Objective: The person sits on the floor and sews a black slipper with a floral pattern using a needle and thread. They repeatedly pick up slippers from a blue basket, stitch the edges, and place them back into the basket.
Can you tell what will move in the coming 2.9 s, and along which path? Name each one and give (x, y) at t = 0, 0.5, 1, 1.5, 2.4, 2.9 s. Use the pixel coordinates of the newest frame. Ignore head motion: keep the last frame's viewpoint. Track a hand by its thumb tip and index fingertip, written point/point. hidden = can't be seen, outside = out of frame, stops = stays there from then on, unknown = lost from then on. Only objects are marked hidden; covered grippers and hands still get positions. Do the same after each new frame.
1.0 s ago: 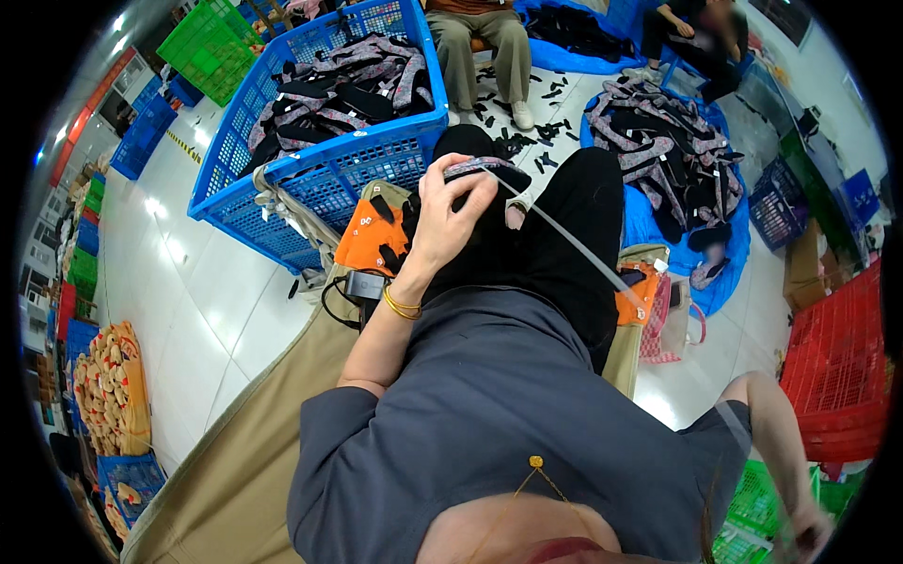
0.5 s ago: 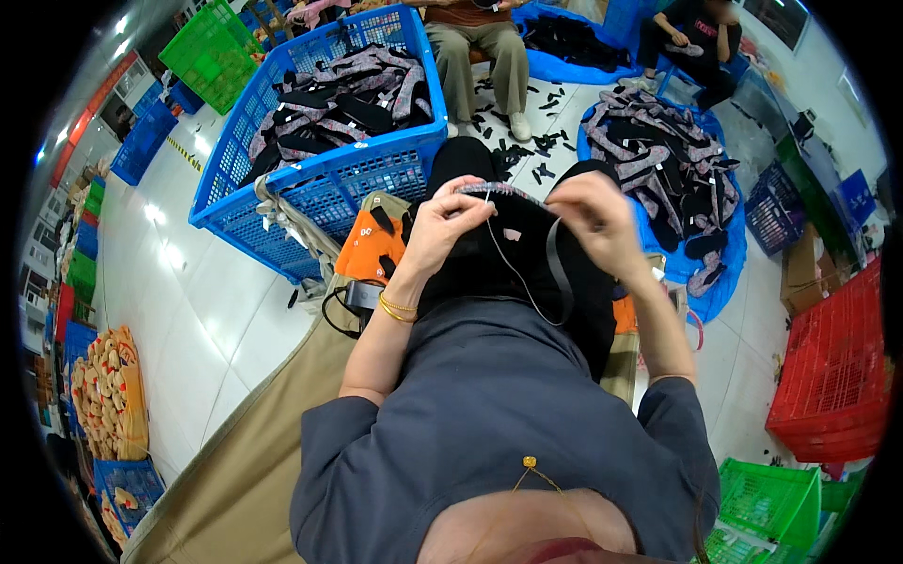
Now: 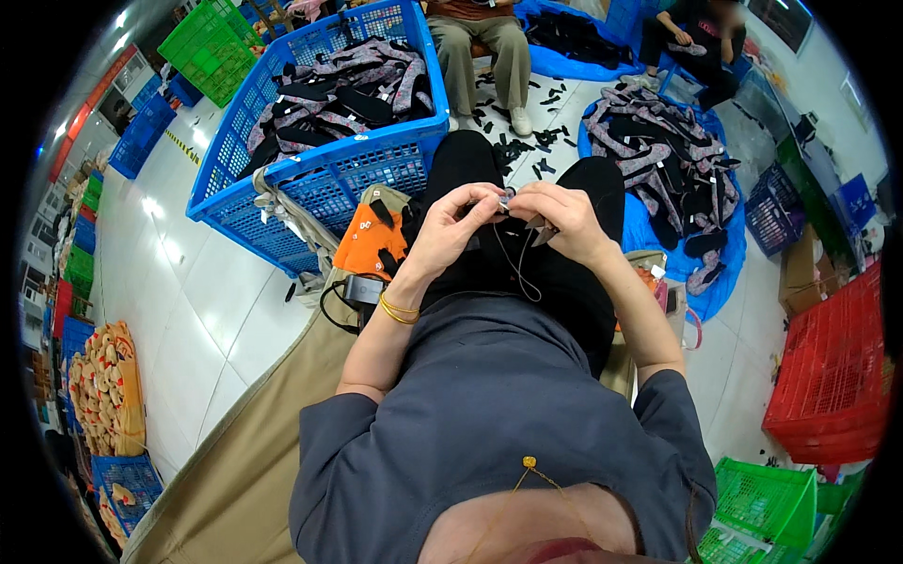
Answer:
black floral slipper: (505, 206) (505, 214) (506, 226) (501, 223) (495, 212) (485, 204)
needle with white thread: (521, 275) (659, 205) (676, 235) (652, 240) (591, 255) (586, 254)
left hand: (488, 201)/(500, 201) (470, 191)/(485, 196) (503, 232)/(476, 221) (499, 219)/(489, 205) (478, 192)/(483, 190) (475, 190)/(482, 191)
right hand: (530, 222)/(516, 203) (836, 223)/(830, 211) (865, 251)/(857, 260) unknown

